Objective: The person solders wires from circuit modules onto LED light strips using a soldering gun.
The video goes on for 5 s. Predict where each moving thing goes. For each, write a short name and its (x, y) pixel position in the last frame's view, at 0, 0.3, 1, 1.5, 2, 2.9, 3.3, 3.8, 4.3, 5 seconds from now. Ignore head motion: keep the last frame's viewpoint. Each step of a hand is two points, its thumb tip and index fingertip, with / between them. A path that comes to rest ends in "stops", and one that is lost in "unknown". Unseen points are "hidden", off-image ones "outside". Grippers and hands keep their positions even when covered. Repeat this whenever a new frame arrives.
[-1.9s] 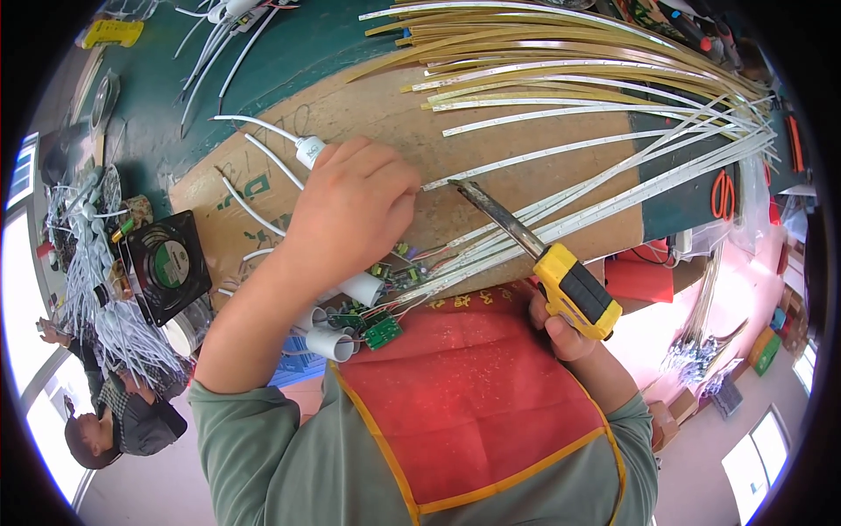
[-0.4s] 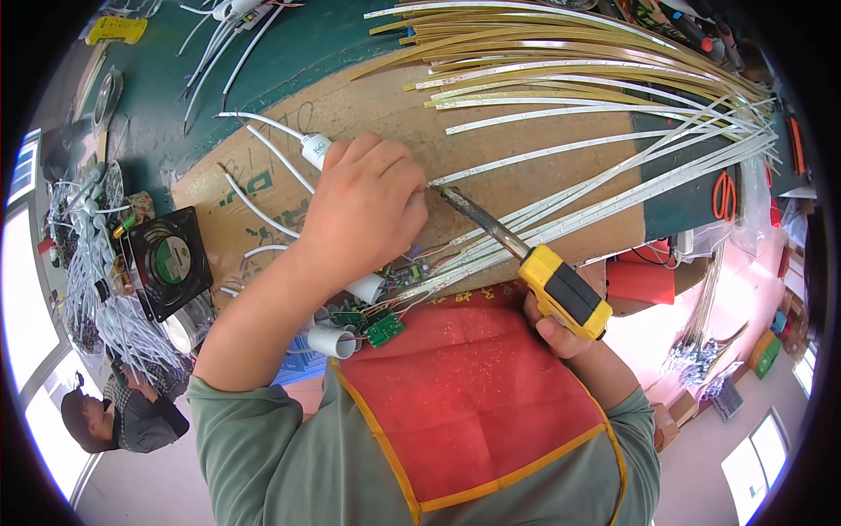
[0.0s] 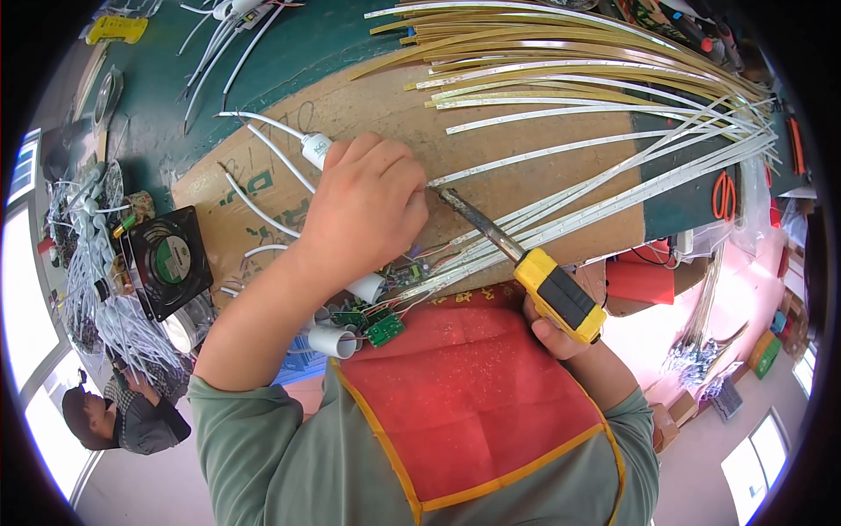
yellow soldering gun: (541, 276) (541, 276) (557, 276) (560, 277) (557, 273) (557, 275) (556, 274) (544, 276) (543, 273) (552, 272)
right hand: (530, 326)/(542, 316) (530, 326)/(543, 317) (536, 325)/(542, 316) (543, 323)/(545, 314) (540, 318)/(543, 309) (539, 319)/(542, 306) (537, 320)/(543, 305) (526, 328)/(528, 285) (525, 322)/(529, 281) (533, 322)/(539, 311)

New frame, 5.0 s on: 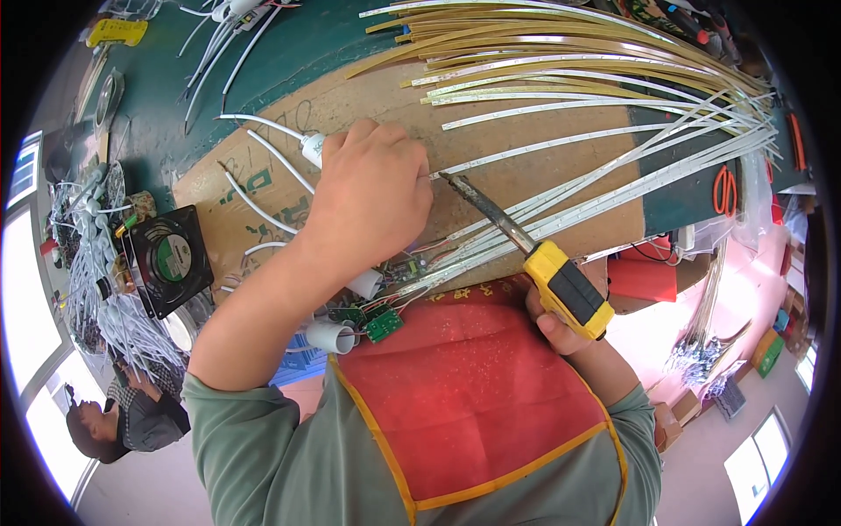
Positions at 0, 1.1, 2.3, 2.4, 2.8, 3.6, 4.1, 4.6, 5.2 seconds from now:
yellow soldering gun: (552, 268) (637, 209) (633, 204) (631, 205) (650, 215) (625, 197) (626, 201) (629, 193) (629, 195)
circuit module with white socket and cable: (314, 149) (314, 149) (326, 159) (325, 161) (351, 224) (351, 224) (351, 224) (351, 224) hidden
white LED strip: (593, 135) (607, 135) (615, 134) (616, 133) (653, 165) (653, 165) hidden hidden hidden
circuit module with white socket and cable: hidden hidden hidden hidden hidden outside (310, 148) (336, 146) (320, 168)
left hand: (414, 177)/(412, 177) (414, 177)/(409, 179) (339, 179)/(357, 154) (335, 178)/(353, 154) (371, 323)/(381, 292) outside (396, 143)/(389, 130) (436, 135)/(434, 124) (410, 161)/(404, 154)
right hand: (533, 319)/(539, 307) (610, 276)/(602, 202) (609, 271)/(601, 201) (607, 270)/(599, 201) (621, 283)/(608, 204) (603, 265)/(592, 196) stops

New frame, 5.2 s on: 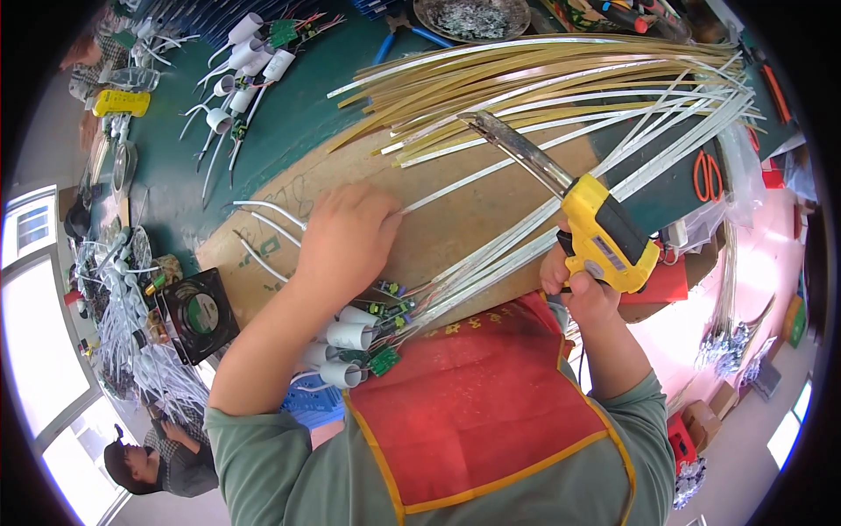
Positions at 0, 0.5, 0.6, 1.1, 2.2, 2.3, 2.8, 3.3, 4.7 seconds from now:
yellow soldering gun: (593, 210) (593, 210) (594, 210) (594, 210) (520, 276) (520, 275) (526, 272) (529, 272) (526, 278)
left hand: (393, 217)/(388, 211) (382, 225)/(383, 220) (381, 227)/(381, 222) (374, 234)/(375, 226) (378, 233)/(385, 223) stops

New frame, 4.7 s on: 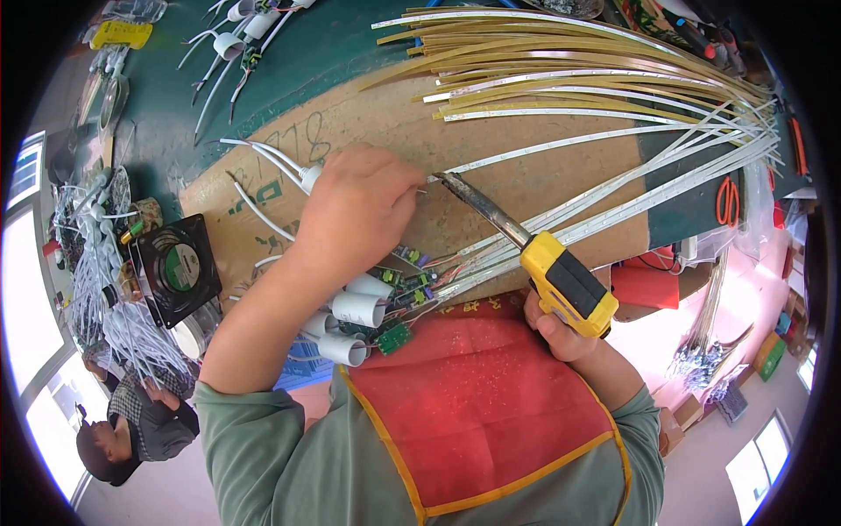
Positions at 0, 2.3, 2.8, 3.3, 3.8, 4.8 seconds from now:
yellow soldering gun: (549, 263) (563, 256) (563, 256) (563, 257) (565, 256) (554, 261)
right hand: (532, 322)/(532, 287) (544, 318)/(546, 266) (543, 318)/(547, 268) (547, 314)/(543, 297) (546, 316)/(543, 305) (538, 317)/(537, 304)

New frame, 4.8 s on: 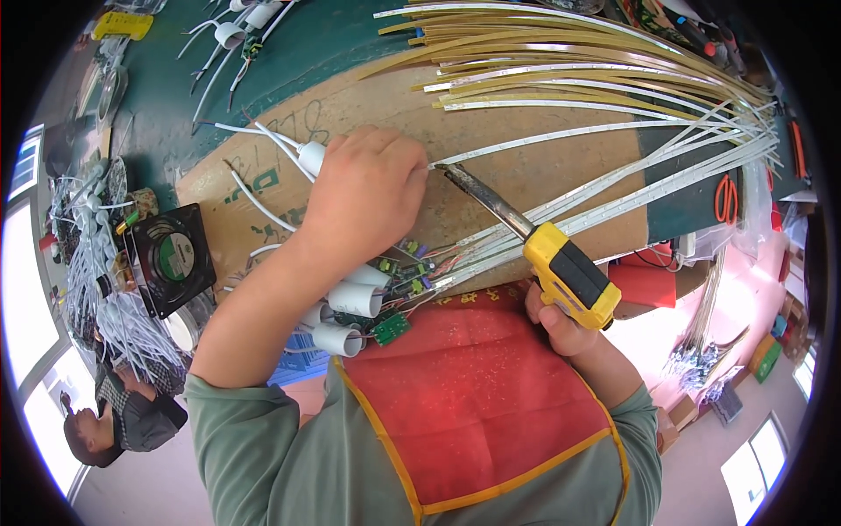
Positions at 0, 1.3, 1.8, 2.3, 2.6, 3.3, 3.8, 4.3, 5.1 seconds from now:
yellow soldering gun: (553, 254) (614, 230) (606, 224) (602, 223) (601, 223) (645, 234) (645, 218) (643, 217) (640, 207)
circuit module with white socket and cable: (311, 158) (312, 158) (311, 157) (311, 157) (312, 158) (311, 192) (361, 227) stops
white LED strip: (591, 129) (591, 129) (591, 129) (591, 129) (594, 128) (579, 123) (617, 173) hidden hidden
white LED strip: hidden hidden hidden hidden hidden hidden (616, 106) (624, 136) (612, 138)
LED strip with tan backing: hidden hidden hidden hidden hidden hidden (613, 97) (622, 128) (611, 129)
left hand: (416, 172)/(413, 168) (415, 172)/(411, 171) (414, 173)/(411, 170) (413, 173)/(410, 169) (414, 182)/(412, 166) (358, 226)/(358, 202) (412, 149)/(414, 131) (442, 162)/(439, 153) (423, 167)/(423, 156)
right hand: (536, 310)/(535, 297) (589, 303)/(579, 229) (584, 296)/(579, 223) (577, 291)/(572, 224) (576, 292)/(572, 226) (613, 295)/(601, 221) (619, 285)/(603, 206) (617, 283)/(608, 209) (618, 275)/(603, 202)

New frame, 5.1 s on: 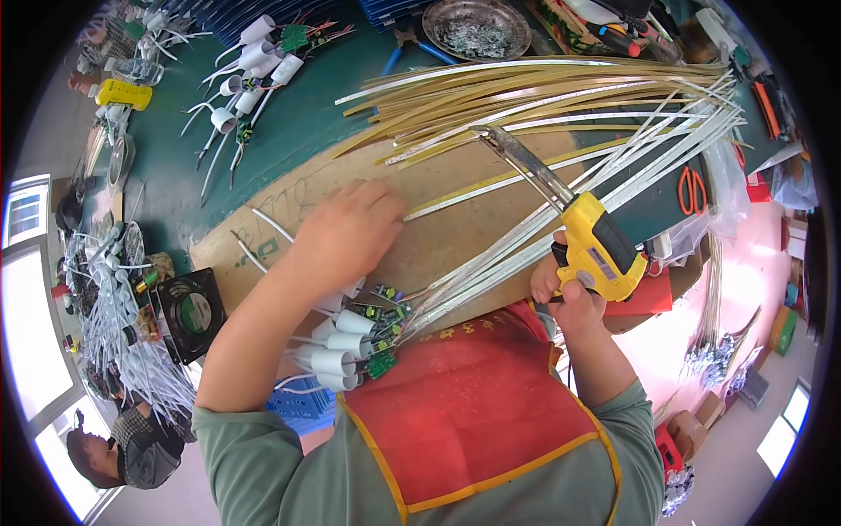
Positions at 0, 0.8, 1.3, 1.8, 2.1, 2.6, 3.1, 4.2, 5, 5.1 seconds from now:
yellow soldering gun: (589, 225) (581, 221) (589, 223) (565, 225) (536, 215) (534, 215) (529, 210) (538, 212) (584, 216) (584, 219)
circuit module with white socket and cable: (223, 120) (223, 120) (223, 120) (225, 123) (228, 134) (279, 211) (274, 215) (277, 213) (282, 215) (288, 216)
left hand: (394, 226)/(393, 216) (384, 196)/(380, 191) (298, 131)/(289, 123) (244, 158)/(252, 143) (256, 148)/(256, 139) (330, 229)/(340, 213) (325, 240)/(322, 225) (333, 229)/(342, 218) (355, 231)/(363, 217) (362, 230)/(370, 219)
right hand: (573, 291)/(557, 228) (567, 290)/(551, 226) (574, 285)/(559, 227) (535, 277)/(541, 285) (529, 274)/(525, 263) (523, 271)/(520, 262) (521, 266)/(518, 262) (523, 268)/(524, 262) (569, 279)/(555, 222) (569, 283)/(556, 225)

